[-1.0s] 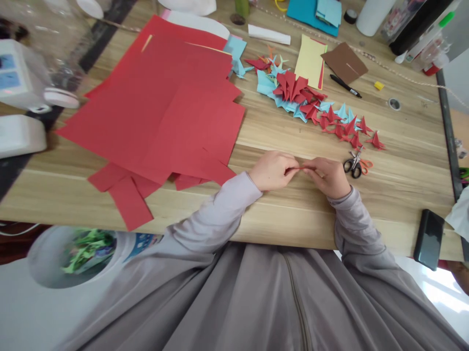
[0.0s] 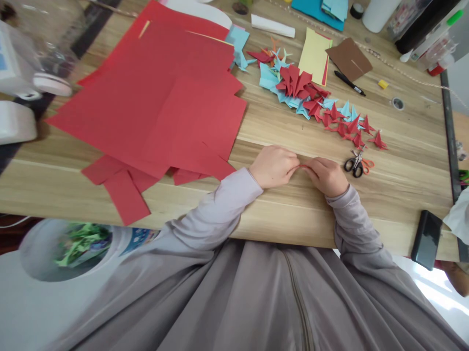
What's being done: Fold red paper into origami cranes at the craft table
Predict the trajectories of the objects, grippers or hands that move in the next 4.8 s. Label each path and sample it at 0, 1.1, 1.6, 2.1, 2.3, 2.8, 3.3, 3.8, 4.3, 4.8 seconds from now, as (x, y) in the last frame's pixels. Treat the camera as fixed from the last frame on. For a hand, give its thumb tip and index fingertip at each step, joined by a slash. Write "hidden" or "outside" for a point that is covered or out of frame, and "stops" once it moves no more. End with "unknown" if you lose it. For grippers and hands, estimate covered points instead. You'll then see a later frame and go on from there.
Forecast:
left hand: (297, 166)/(292, 171) (296, 166)/(292, 168) (302, 167)/(299, 165) (299, 166)/(297, 169) (300, 167)/(299, 170) (297, 166)/(299, 169) (301, 163)/(298, 170) (301, 164)/(296, 170) (299, 164)/(299, 164) (303, 172)/(304, 165)

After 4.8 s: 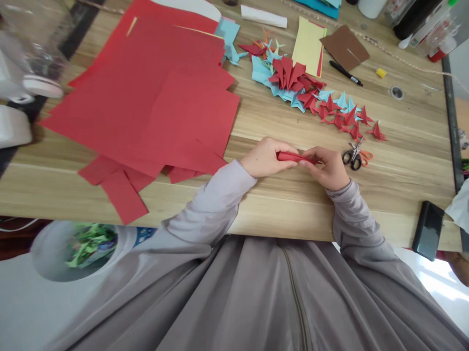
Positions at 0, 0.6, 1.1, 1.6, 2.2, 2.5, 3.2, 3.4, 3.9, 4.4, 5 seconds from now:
left hand: (299, 166)/(301, 159) (299, 167)/(296, 165) (300, 164)/(297, 168) (302, 162)/(297, 165) (306, 161)/(299, 167) (303, 156)/(301, 161) (301, 152)/(298, 159) (298, 144)/(299, 156) (306, 161)/(300, 164) (302, 157)/(301, 158) (298, 160)/(300, 162)

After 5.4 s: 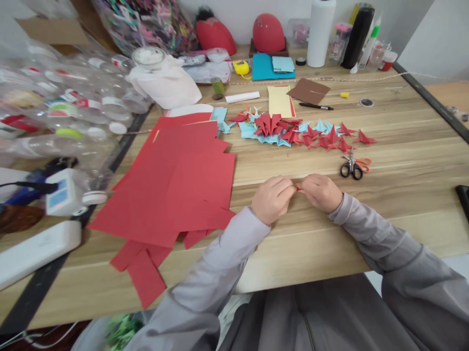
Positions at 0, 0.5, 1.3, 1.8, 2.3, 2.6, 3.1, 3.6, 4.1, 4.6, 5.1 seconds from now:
small folded red paper: (298, 188) (291, 189) (288, 185) (290, 178) (297, 179) (296, 180) (296, 179) (296, 179) (294, 179) stops
left hand: (294, 191)/(295, 194) (290, 191)/(293, 191) (280, 177)/(286, 176) (291, 191)/(289, 177) (297, 194)/(296, 182) (297, 193)/(296, 184) (296, 191)/(295, 187) (296, 189)/(294, 190) (296, 187)/(292, 189) stops
right hand: (298, 189)/(299, 193) (294, 191)/(293, 190) (296, 185)/(296, 191) (306, 170)/(301, 161) (295, 184)/(289, 179) (293, 186)/(290, 182) stops

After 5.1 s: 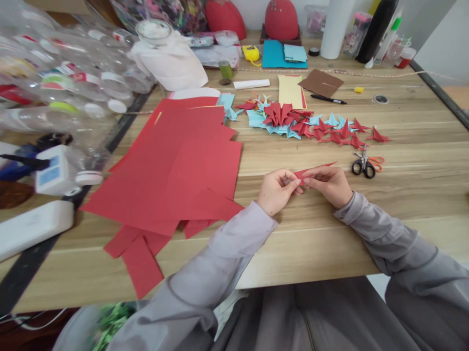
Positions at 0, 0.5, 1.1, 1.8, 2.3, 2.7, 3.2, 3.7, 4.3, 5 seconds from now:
small folded red paper: (303, 175) (304, 174) (304, 174) (304, 175) (305, 173) (301, 185) (306, 181) (310, 168) (305, 177) (299, 176)
left hand: (306, 180)/(299, 183) (303, 175)/(294, 175) (307, 181)/(295, 173) (308, 184)/(296, 174) (302, 179)/(298, 166) (307, 183)/(306, 178) (305, 182)/(303, 180) (291, 165)/(288, 146) (299, 171)/(301, 172) (304, 175)/(297, 174)
right hand: (302, 182)/(302, 177) (302, 181)/(303, 175) (302, 185)/(301, 176) (303, 182)/(299, 177) (307, 180)/(305, 172) (309, 186)/(304, 182) (314, 173)/(306, 168) (319, 166)/(317, 163) (311, 175)/(308, 171) (303, 182)/(304, 180)

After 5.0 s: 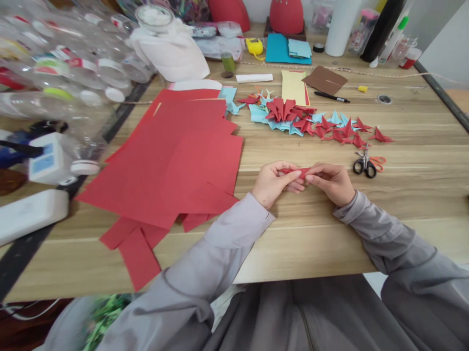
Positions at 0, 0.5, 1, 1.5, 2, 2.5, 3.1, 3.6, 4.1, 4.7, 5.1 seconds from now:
right hand: (305, 179)/(305, 177) (305, 176)/(305, 174) (304, 173)/(308, 176) (305, 176)/(305, 177) (303, 174)/(309, 176) (304, 175)/(311, 174) (308, 169)/(309, 173) (304, 175)/(311, 178) (306, 171)/(312, 176) (309, 169)/(311, 166) (305, 176)/(306, 163)

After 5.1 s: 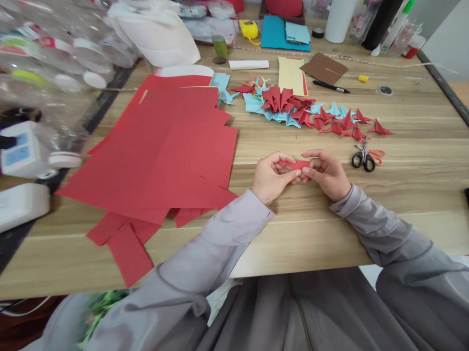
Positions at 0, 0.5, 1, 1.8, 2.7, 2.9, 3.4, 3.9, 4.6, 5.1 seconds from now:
small folded red paper: (299, 166) (300, 165) (298, 164) (299, 166) (301, 167) (301, 167) (302, 167) (300, 164) (302, 161) (304, 154)
left hand: (307, 171)/(295, 164) (303, 162)/(295, 162) (308, 168)/(296, 164) (300, 164)/(293, 163) (305, 167)/(299, 167) (306, 167)/(299, 166) (306, 164)/(301, 168) (300, 160)/(295, 162) (302, 167)/(297, 150) (297, 159)/(296, 157)
right hand: (302, 169)/(303, 157) (305, 166)/(305, 156) (303, 168)/(304, 158) (303, 168)/(303, 160) (301, 173)/(303, 158) (304, 168)/(304, 156) (301, 172)/(302, 157) (308, 160)/(302, 154) (311, 160)/(309, 155) (320, 156)/(320, 158)

